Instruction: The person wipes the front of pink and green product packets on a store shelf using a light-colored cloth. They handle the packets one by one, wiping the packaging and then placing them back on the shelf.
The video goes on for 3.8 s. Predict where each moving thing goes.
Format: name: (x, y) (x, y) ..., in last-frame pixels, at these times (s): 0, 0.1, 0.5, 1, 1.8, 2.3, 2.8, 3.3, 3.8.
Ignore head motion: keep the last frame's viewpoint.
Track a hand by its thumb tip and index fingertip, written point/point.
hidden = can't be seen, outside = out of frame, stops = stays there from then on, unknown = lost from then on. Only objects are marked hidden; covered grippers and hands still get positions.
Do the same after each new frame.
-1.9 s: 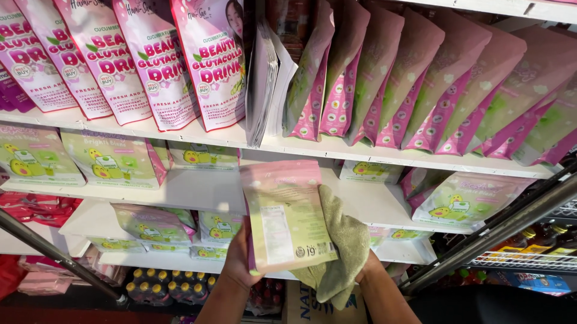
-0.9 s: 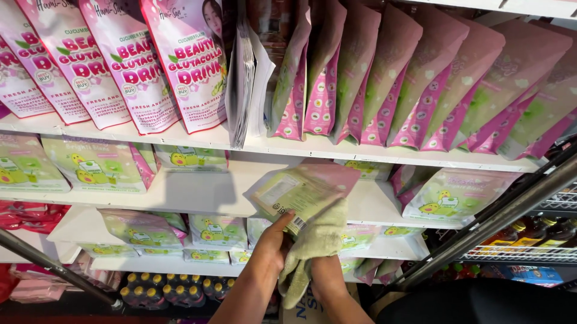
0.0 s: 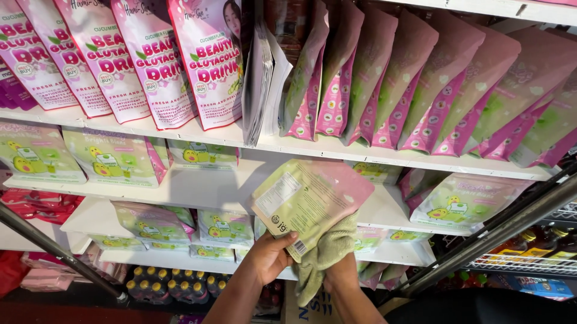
light green cloth: (325, 254) (338, 248) (367, 223) (302, 232) (303, 213) (303, 221) (312, 211) (272, 210) (260, 204)
pink and green avocado packet: (308, 202) (309, 200) (302, 213) (280, 189) (300, 180) (288, 208) (262, 218) (223, 177) (202, 167)
left hand: (295, 232)/(300, 223) (285, 228)/(290, 218) (277, 236)/(285, 225) (290, 219)/(294, 216) (308, 243)/(287, 215) (304, 266)/(297, 237) (244, 243)/(239, 207) (202, 187)/(194, 175) (196, 193)/(189, 178)
right hand: (322, 229)/(322, 215) (327, 225)/(324, 218) (371, 205)/(364, 200) (292, 247)/(310, 215) (280, 239)/(306, 193) (308, 217)/(314, 205) (302, 203)/(302, 192) (280, 200)/(285, 185) (239, 202)/(248, 175)

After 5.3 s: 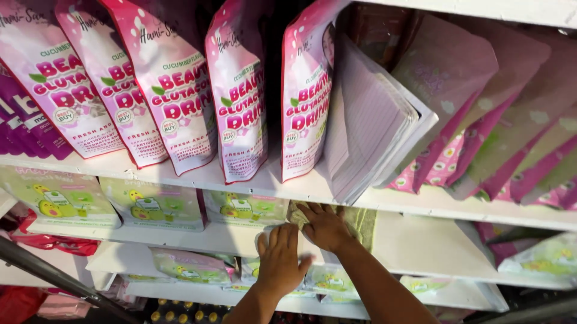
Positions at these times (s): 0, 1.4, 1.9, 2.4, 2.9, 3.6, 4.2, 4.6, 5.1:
light green cloth: (347, 223) (473, 265) (489, 273) (503, 266) (449, 268) (443, 317) (421, 295) (420, 321) (441, 286)
pink and green avocado packet: (444, 207) (444, 207) (460, 225) (436, 243) (441, 247) (428, 240) (408, 261) (380, 259) (390, 282)
left hand: (305, 252)/(295, 227) (419, 222)/(402, 200) (448, 219)/(431, 209) (408, 248)/(403, 255) (426, 279)/(423, 243) (402, 287)/(407, 273) (381, 291)/(395, 274) (359, 275)/(379, 261) (355, 293)/(374, 262)
right hand: (306, 228)/(300, 203) (474, 296)/(454, 266) (508, 295)/(499, 269) (517, 269)/(502, 252) (452, 291)/(440, 273) outside/(434, 294) (390, 321)/(414, 264) outside/(430, 303) (451, 273)/(433, 262)

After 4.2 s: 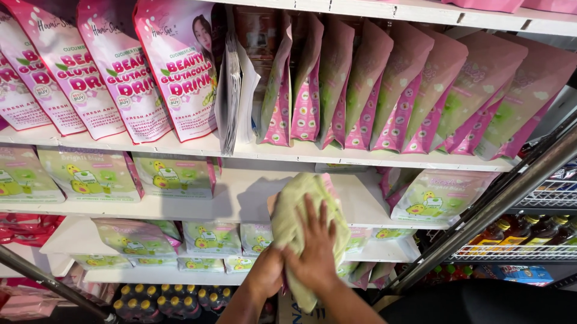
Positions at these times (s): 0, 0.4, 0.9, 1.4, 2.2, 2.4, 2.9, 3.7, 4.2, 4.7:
light green cloth: (305, 225) (307, 247) (338, 230) (304, 260) (323, 251) (292, 260) (301, 253) (346, 236) (318, 228) (305, 236)
pink and green avocado packet: (302, 205) (284, 208) (283, 218) (275, 216) (292, 219) (281, 215) (280, 210) (293, 224) (296, 238) (286, 207)
left hand: (279, 227)/(296, 218) (267, 219)/(286, 211) (253, 224)/(277, 207) (276, 235)/(283, 231) (267, 239)/(277, 224) (273, 241)/(281, 236) (275, 241)/(274, 231) (266, 239)/(280, 231) (283, 238)/(298, 232) (276, 236)/(291, 235)
right hand: (281, 245)/(301, 204) (294, 267)/(316, 234) (341, 217)/(337, 215) (301, 264)/(308, 244) (317, 255)/(333, 232) (295, 282)/(308, 243) (299, 259)/(306, 229) (353, 227)/(340, 216) (310, 237)/(311, 214) (296, 262)/(303, 221)

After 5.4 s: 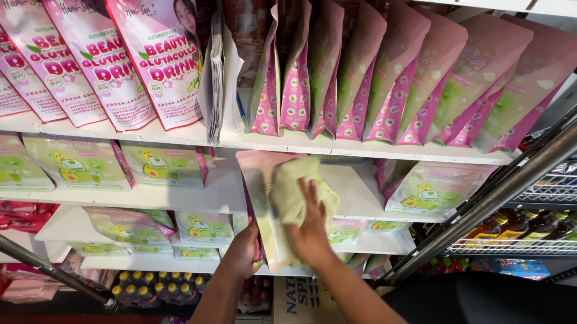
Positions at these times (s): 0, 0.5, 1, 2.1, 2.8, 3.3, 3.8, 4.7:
light green cloth: (302, 193) (279, 229) (323, 254) (307, 221) (316, 229) (312, 234) (329, 210) (330, 200)
pink and green avocado packet: (269, 205) (261, 189) (280, 211) (278, 225) (284, 217) (301, 184) (309, 170) (306, 212)
left hand: (259, 219)/(277, 214) (255, 215)/(270, 212) (251, 220)/(266, 220) (263, 226)/(283, 212) (272, 231)/(284, 223) (280, 210)/(306, 202) (329, 230)/(320, 216) (294, 215)/(301, 206)
right hand: (285, 223)/(295, 185) (271, 262)/(284, 212) (314, 225)/(317, 216) (297, 235)/(311, 203) (307, 222)/(310, 211) (326, 283)/(310, 234) (340, 252)/(335, 201) (329, 207)/(328, 180)

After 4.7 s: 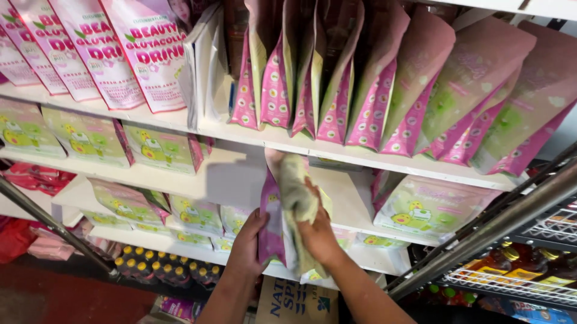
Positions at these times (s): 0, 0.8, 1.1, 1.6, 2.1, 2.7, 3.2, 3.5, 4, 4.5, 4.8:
light green cloth: (300, 202) (292, 204) (274, 185) (278, 186) (288, 184) (292, 184) (343, 193) (347, 197) (336, 199) (342, 186) (359, 190)
pink and green avocado packet: (275, 212) (257, 177) (244, 177) (250, 162) hidden hidden hidden hidden hidden hidden hidden
pink and green avocado packet: (335, 165) hidden hidden hidden hidden hidden hidden (331, 182) (264, 180) (271, 177) (275, 177)
left hand: (260, 212)/(272, 205) (244, 193)/(235, 180) (236, 191)/(218, 166) (245, 181)/(242, 164) (251, 161)/(243, 141) (261, 154)/(265, 144) (319, 147)/(320, 141) (321, 153)/(319, 141) (253, 179)/(249, 168) (262, 186)/(251, 173) (263, 187)/(254, 172)
right hand: (295, 209)/(303, 182) (293, 210)/(309, 181) (272, 215)/(278, 180) (259, 199)/(271, 175) (269, 181)/(280, 163) (273, 179)/(285, 163) (335, 205)/(347, 194) (337, 206)/(350, 196) (314, 203)/(330, 188) (323, 172)/(328, 161) (328, 168)/(342, 158)

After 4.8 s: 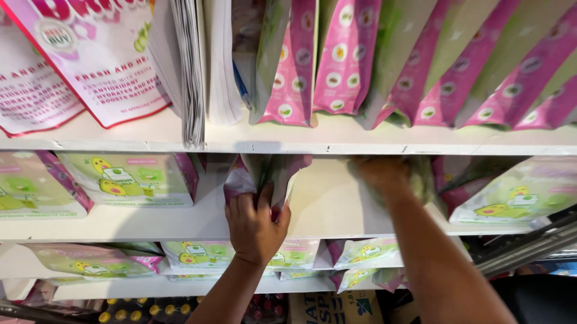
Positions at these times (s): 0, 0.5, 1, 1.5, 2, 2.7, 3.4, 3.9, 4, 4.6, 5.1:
light green cloth: (397, 178) (392, 221) (408, 229) (420, 208) (423, 242) (440, 267) (380, 289) (390, 256) (388, 256) (380, 260) (401, 296)
pink and green avocado packet: (287, 180) (280, 179) (344, 229) (397, 273) (373, 262) (372, 223) (324, 211) (333, 268) (339, 264) (333, 248) (355, 295)
pink and green avocado packet: (243, 177) (231, 189) (230, 182) stops
left hand: (283, 204)/(266, 184) (286, 195)/(274, 194) (325, 229)/(335, 215) (360, 252)/(379, 239) (335, 256)/(355, 235) (373, 252)/(342, 224) (300, 253)/(339, 231) (319, 266)/(344, 259) (318, 263)/(343, 253) (303, 241)/(338, 229) (353, 267)/(382, 250)
right hand: (352, 157)/(365, 139) (365, 252)/(369, 209) (384, 264)/(402, 212) (401, 228)/(420, 184) (398, 266)/(411, 220) (436, 292)/(459, 232) outside/(370, 254) (377, 252)/(381, 205) (372, 256)/(387, 209) (381, 260)/(390, 227) (374, 294)/(423, 221)

